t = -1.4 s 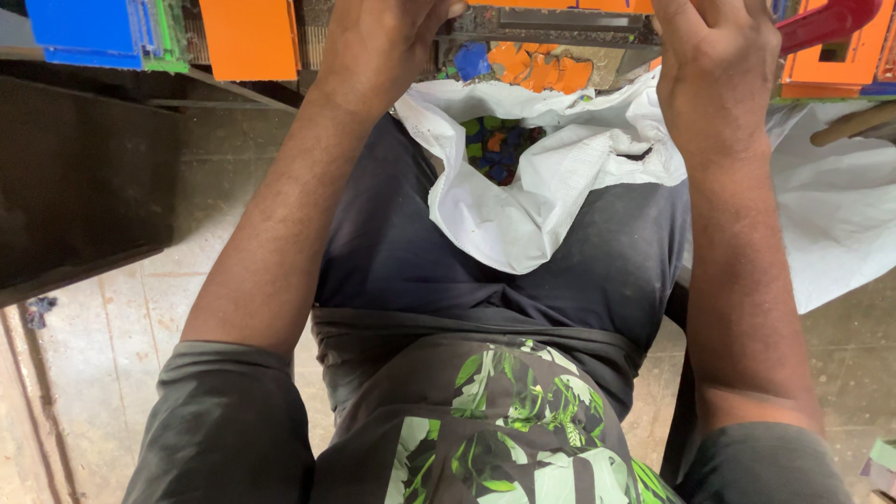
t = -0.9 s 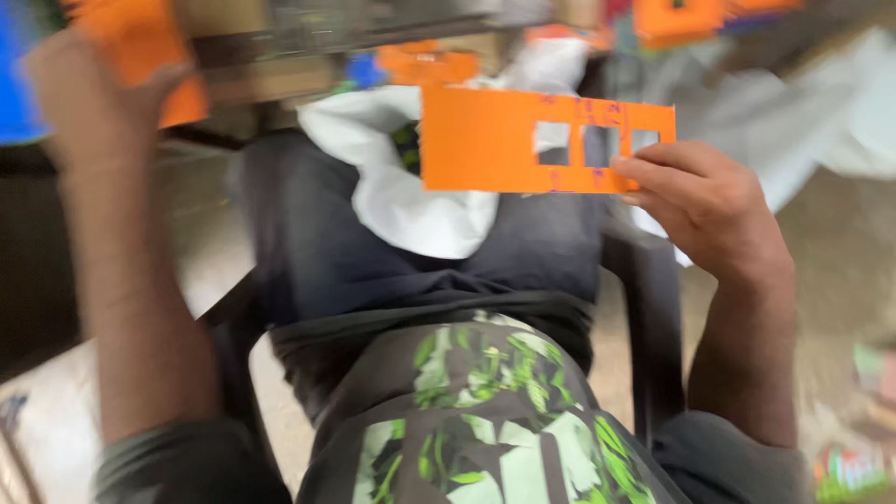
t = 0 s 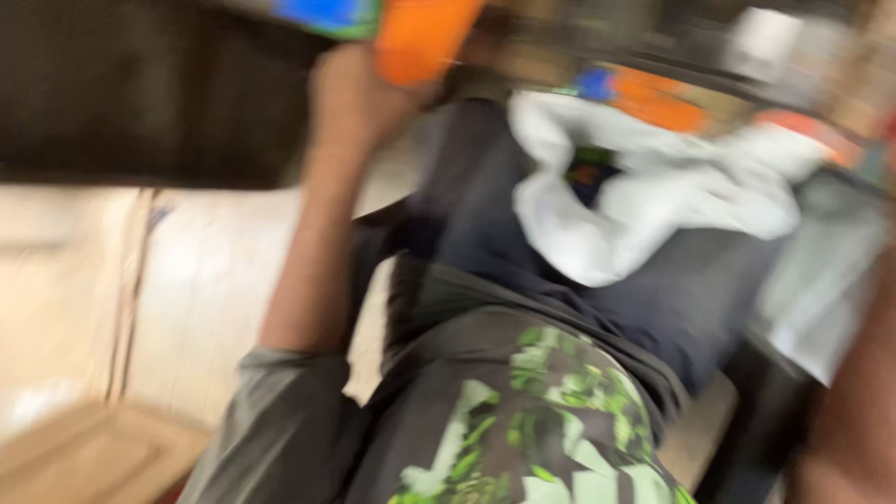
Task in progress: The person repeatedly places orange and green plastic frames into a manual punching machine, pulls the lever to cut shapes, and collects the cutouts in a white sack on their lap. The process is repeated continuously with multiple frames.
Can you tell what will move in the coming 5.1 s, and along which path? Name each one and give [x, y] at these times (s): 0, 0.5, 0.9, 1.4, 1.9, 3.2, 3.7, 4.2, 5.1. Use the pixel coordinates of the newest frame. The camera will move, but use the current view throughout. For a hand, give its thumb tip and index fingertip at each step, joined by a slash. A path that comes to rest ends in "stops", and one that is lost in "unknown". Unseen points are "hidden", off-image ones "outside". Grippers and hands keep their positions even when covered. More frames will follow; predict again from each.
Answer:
orange plastic frame with square cutouts: [849, 164] outside stops
orange plastic frame with square cutouts: [424, 35] [564, 116] [693, 97] [693, 74] [689, 69] hidden hidden [704, 70] [704, 280]
left hand: [423, 85]/[386, 72] [452, 180]/[461, 98] [553, 119]/[578, 53] [550, 105]/[558, 46] [549, 82]/[558, 51] unknown
right hand: [747, 80]/[769, 83] [684, 184]/[735, 132] [733, 160]/[742, 131] [746, 148]/[746, 117] [761, 133]/[755, 99] unknown

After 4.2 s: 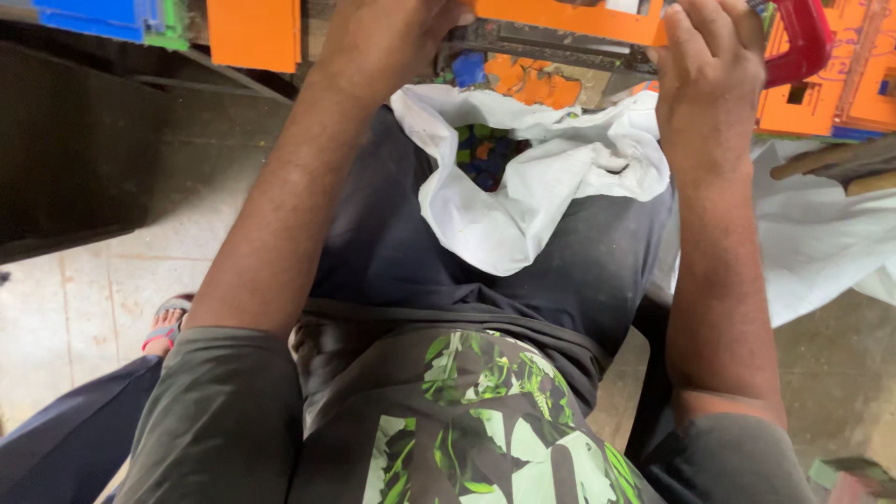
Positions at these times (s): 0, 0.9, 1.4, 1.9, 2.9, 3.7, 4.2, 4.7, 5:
orange plastic frame with square cutouts: [567, 17] [609, 226] [828, 103] [835, 92] stops
orange plastic frame with square cutouts: [253, 32] [253, 32] outside [324, 137] [601, 73] [611, 31] [604, 21] [593, 29] [593, 31]
right hand: [670, 64]/[674, 25] [684, 284]/[692, 261] [753, 166]/[766, 177] [756, 116]/[792, 91] [627, 134]/[645, 95] [667, 88]/[661, 69] [663, 62]/[667, 55] [669, 67]/[671, 43] [666, 68]/[672, 44]

